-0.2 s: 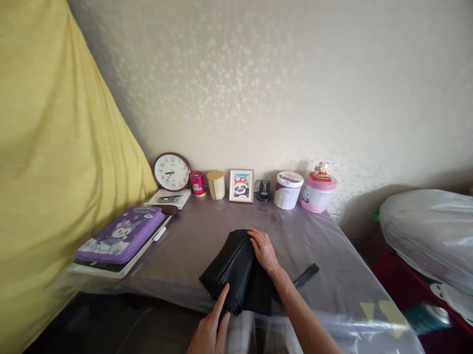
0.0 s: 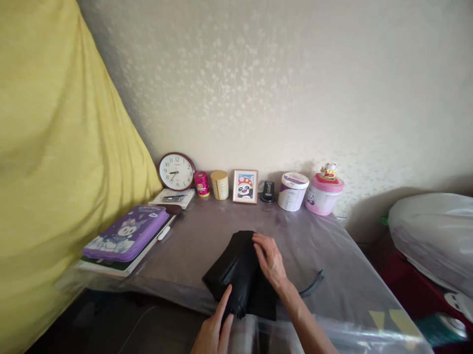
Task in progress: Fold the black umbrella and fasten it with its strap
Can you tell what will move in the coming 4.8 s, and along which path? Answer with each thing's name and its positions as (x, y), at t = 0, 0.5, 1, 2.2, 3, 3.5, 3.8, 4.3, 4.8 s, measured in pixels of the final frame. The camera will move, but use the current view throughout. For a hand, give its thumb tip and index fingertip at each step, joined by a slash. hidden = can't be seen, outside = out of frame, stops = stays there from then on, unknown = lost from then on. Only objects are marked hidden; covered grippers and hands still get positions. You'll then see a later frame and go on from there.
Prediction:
left hand: (227, 314)/(229, 288) (228, 315)/(229, 287) (226, 314)/(227, 287) (230, 315)/(223, 290) (227, 308)/(222, 289) (228, 309)/(223, 290) (227, 309)/(219, 289) (234, 315)/(222, 289) (230, 314)/(224, 288)
right hand: (256, 249)/(250, 243) (246, 238)/(241, 236) (255, 239)/(251, 233) (265, 255)/(269, 265) (261, 246)/(258, 245) (249, 252)/(249, 240) (235, 280)/(230, 278) (232, 289)/(226, 281) (259, 245)/(250, 238)

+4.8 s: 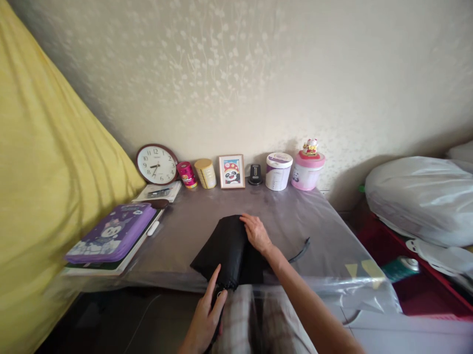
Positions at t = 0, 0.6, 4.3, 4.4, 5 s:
black folding umbrella: (229, 253) (228, 253) (249, 250) stops
right hand: (248, 226)/(240, 220) (265, 231)/(259, 228) (248, 235)/(266, 221) (248, 235)/(266, 221) (257, 234)/(267, 223)

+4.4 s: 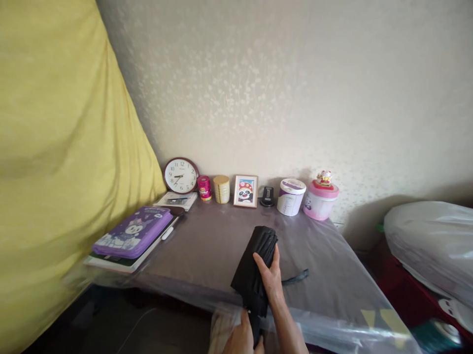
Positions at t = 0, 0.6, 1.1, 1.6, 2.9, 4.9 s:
black folding umbrella: (256, 271) (259, 271) (259, 275) (262, 280) (271, 282) (270, 289)
right hand: (257, 255)/(276, 244) (267, 254)/(277, 246) (260, 258)/(277, 246) (268, 259)/(270, 251) (270, 273)/(281, 260) (268, 271)/(260, 257)

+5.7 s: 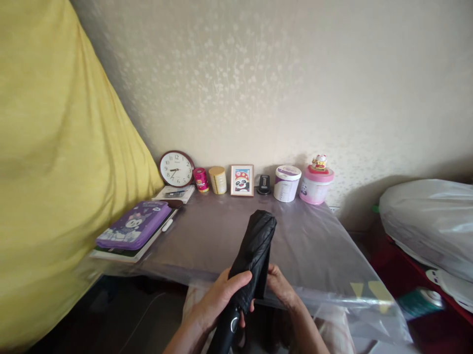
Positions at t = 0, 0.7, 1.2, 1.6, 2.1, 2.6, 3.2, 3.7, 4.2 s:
black folding umbrella: (250, 265) (243, 266) (244, 266) (241, 263) (244, 268) (242, 271) (243, 270) (244, 273) (250, 275)
left hand: (252, 271)/(253, 280) (248, 275)/(243, 268) (246, 273)/(246, 269) (237, 268)/(241, 268) (249, 279)/(244, 258) (246, 283)/(244, 255) (248, 286)/(239, 255) (250, 287)/(242, 258) (257, 291)/(247, 268)

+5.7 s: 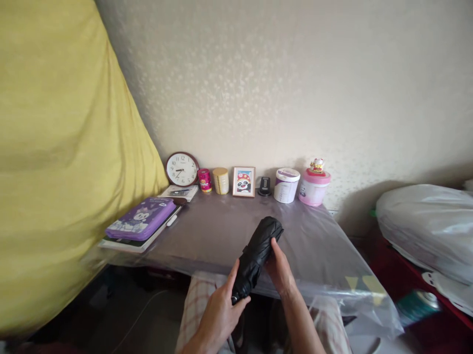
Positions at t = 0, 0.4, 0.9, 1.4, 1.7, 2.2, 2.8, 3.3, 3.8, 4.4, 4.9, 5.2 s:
black folding umbrella: (254, 259) (245, 251) (244, 257) (245, 255) (244, 254) (245, 254) (245, 254) (243, 257) (243, 255) (245, 256) (242, 254) (239, 254)
left hand: (244, 296)/(236, 259) (233, 287)/(229, 256) (232, 292)/(233, 262) (232, 294)/(234, 265) (232, 294)/(233, 264) (232, 295)/(233, 265) (233, 296)/(233, 265) (232, 295)/(234, 265) (232, 292)/(233, 265) (229, 295)/(235, 266) (232, 282)/(221, 258) (221, 281)/(219, 257)
right hand: (270, 240)/(260, 238) (265, 249)/(264, 246) (253, 251)/(252, 248) (240, 252)/(245, 248) (242, 250)/(245, 248) (242, 250)/(244, 253) (244, 248)/(245, 254) (243, 250)/(244, 253) (257, 248)/(258, 254) (280, 251)/(279, 251) stops

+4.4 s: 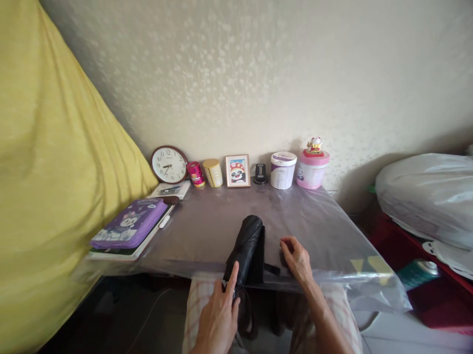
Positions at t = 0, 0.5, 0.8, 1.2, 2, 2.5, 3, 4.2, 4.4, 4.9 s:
black folding umbrella: (245, 253) (242, 250) (240, 251) (240, 250) (230, 223) (245, 231) (226, 218) (242, 217) (255, 212) (270, 217)
left hand: (232, 296)/(235, 265) (234, 283)/(221, 257) (223, 283)/(217, 257) (216, 285)/(227, 258) (219, 258)/(212, 266) (225, 258)/(221, 242) (211, 250)/(206, 236) (217, 245)/(213, 245) (224, 246)/(219, 267) (245, 241)/(237, 262)
right hand: (282, 242)/(281, 242) (284, 242)/(282, 242) (284, 243)/(282, 243) (284, 243)/(281, 243) (285, 245)/(282, 245) (285, 246)/(282, 245) (285, 240)/(285, 240) (275, 214)/(274, 218) unknown

